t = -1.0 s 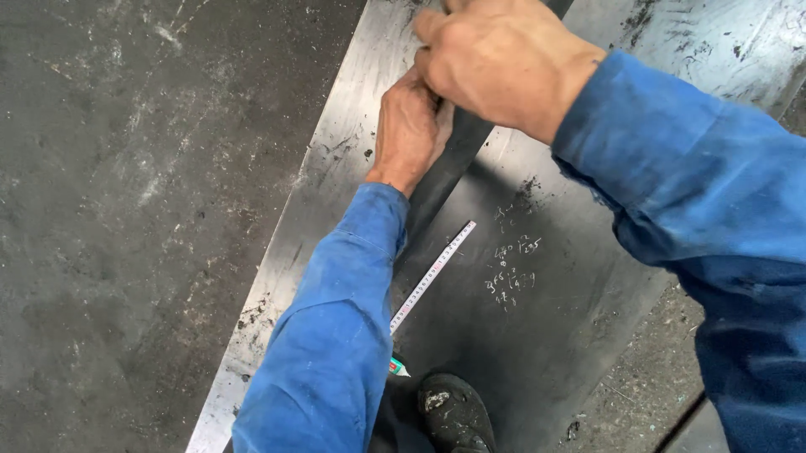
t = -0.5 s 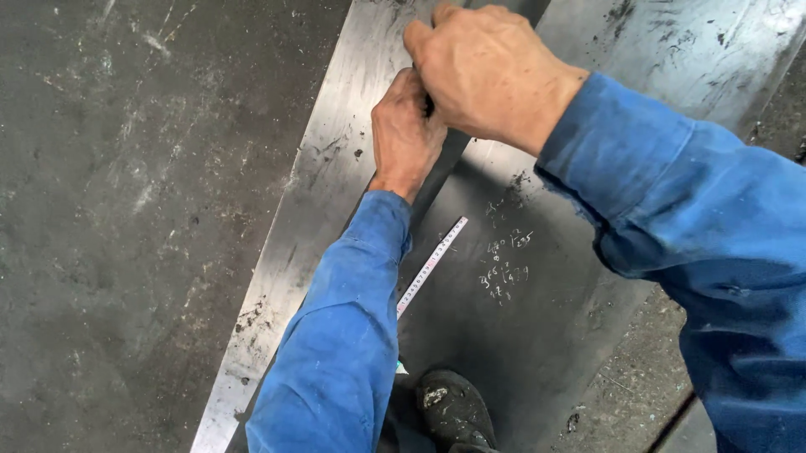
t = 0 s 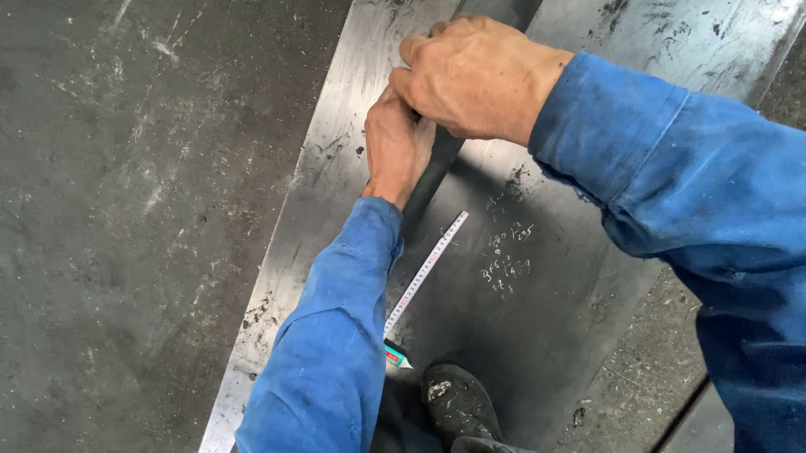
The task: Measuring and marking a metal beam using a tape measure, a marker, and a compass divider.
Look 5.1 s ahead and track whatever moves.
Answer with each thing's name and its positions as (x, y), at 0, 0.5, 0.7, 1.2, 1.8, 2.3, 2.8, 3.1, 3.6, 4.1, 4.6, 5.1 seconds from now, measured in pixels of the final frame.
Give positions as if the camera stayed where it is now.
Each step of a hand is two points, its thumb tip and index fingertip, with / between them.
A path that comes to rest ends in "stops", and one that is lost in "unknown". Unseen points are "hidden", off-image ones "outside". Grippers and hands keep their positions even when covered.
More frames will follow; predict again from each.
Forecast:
green paint marker with white tip: (395, 356) (395, 356) (387, 349) (440, 252) (469, 69) (463, 73) (459, 75) (464, 73) (461, 75) (466, 68) (464, 68) (470, 71)
dark metal compass divider: (414, 115) (331, 172) (344, 170) (352, 160) stops
left hand: (429, 108)/(422, 106) (348, 181)/(341, 176) (349, 188)/(340, 185) (351, 183)/(342, 178) (346, 188)/(336, 179) stops
right hand: (441, 93)/(428, 78) (423, 308)/(421, 282) (403, 374)/(406, 345) (453, 280)/(450, 253) (461, 79)/(470, 64) (456, 79)/(465, 68) (451, 81)/(459, 68) (458, 78)/(466, 68) (452, 81)/(462, 68) (460, 71)/(470, 60) (458, 70)/(468, 61) (464, 76)/(475, 65)

